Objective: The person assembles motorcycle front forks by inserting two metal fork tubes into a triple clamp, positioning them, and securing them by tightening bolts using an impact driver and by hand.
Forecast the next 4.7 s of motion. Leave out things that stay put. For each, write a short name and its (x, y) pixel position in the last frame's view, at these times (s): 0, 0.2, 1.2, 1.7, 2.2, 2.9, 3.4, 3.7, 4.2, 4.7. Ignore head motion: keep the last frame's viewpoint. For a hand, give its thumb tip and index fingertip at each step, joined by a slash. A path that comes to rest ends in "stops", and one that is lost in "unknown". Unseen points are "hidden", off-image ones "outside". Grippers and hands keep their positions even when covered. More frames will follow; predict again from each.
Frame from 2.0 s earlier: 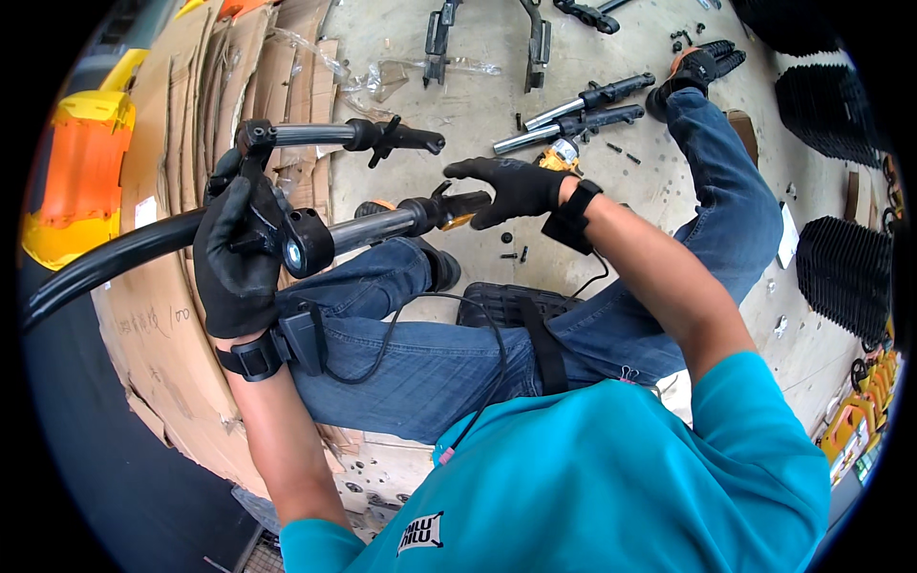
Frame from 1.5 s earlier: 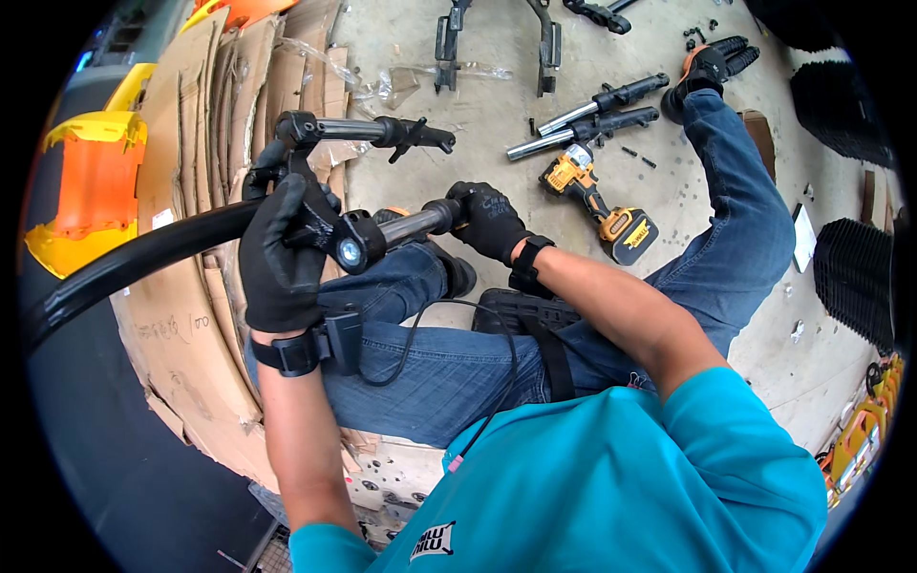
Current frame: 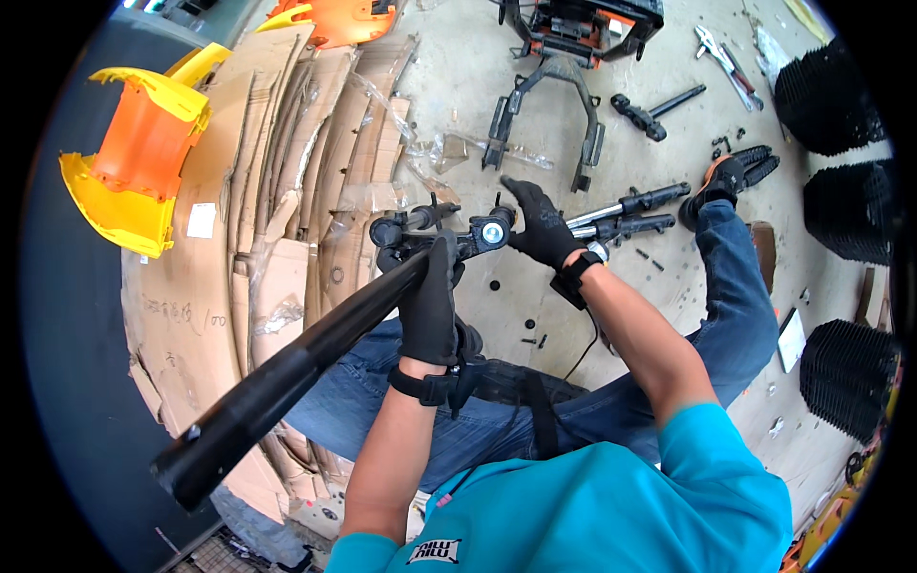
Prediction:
black motorcycle front fork assembly: (433, 251) (443, 240) (486, 262) (488, 267) (483, 267) (434, 226) (434, 220) stops
left hand: (444, 239)/(435, 234) (458, 240)/(449, 233) (478, 260)/(399, 239) (476, 270)/(400, 247) (456, 264)/(397, 240) (455, 238)/(418, 185) (452, 232)/(440, 184) (457, 225)/(440, 200) (448, 217)/(442, 182) (447, 222)/(442, 189)
right hand: (505, 232)/(505, 179) (498, 228)/(489, 202) (511, 221)/(519, 198) (509, 231)/(510, 217) (509, 228)/(506, 204) (487, 232)/(495, 226) (499, 240)/(505, 213) (550, 285)/(557, 284) (544, 325)/(544, 319) (529, 320)/(531, 317)

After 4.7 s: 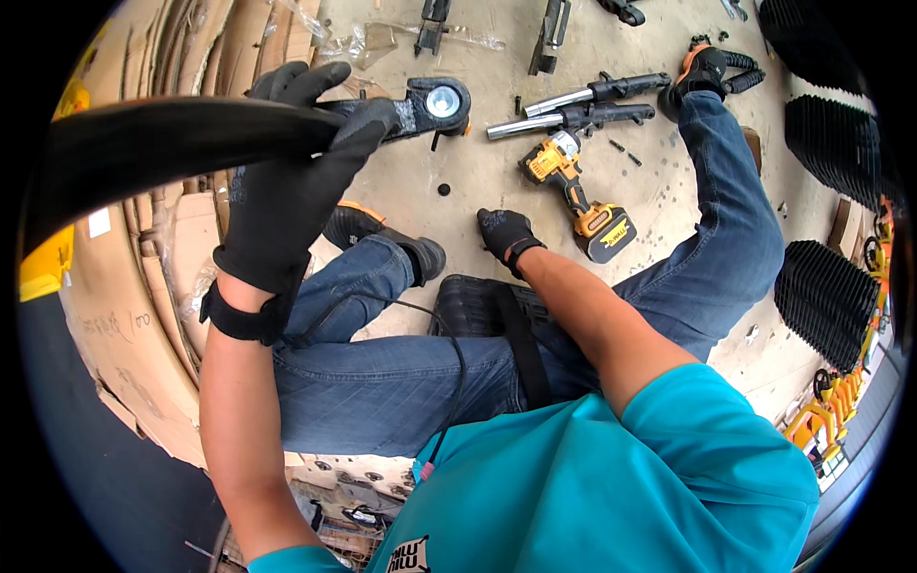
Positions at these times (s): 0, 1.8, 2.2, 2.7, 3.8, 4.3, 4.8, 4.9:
left hand: (363, 124)/(350, 80) (386, 146)/(352, 112) (394, 149)/(349, 94) (392, 150)/(349, 90) (392, 146)/(351, 89) (390, 137)/(349, 79) (391, 144)/(346, 95) (393, 145)/(349, 93)
right hand: (486, 227)/(489, 222) (470, 102)/(461, 89) (465, 87)/(461, 66) (446, 88)/(438, 82) (445, 95)/(429, 87) (452, 100)/(429, 81) (446, 93)/(425, 81) (447, 93)/(426, 81)

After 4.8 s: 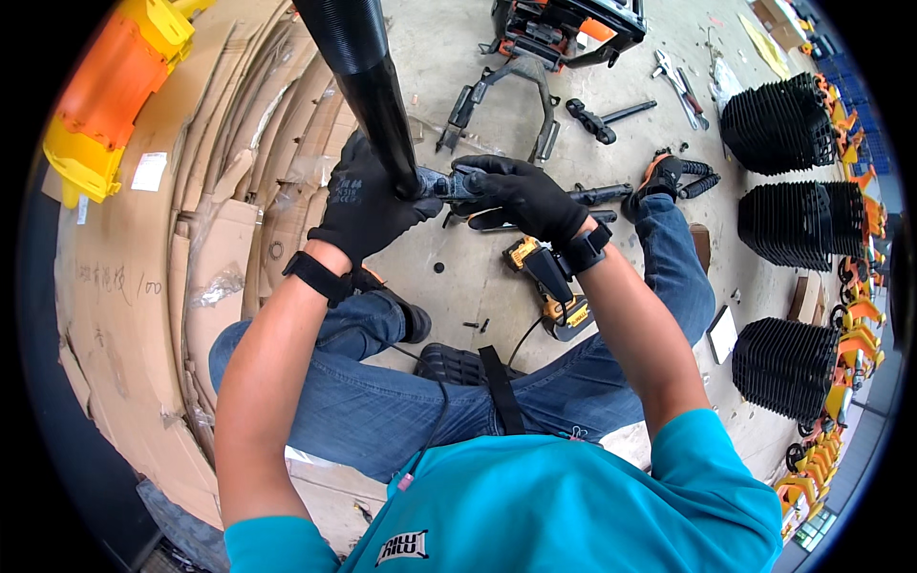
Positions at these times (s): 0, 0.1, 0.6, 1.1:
left hand: (431, 204)/(410, 162) (432, 206)/(412, 162) (428, 203)/(409, 160) (369, 201)/(346, 116)

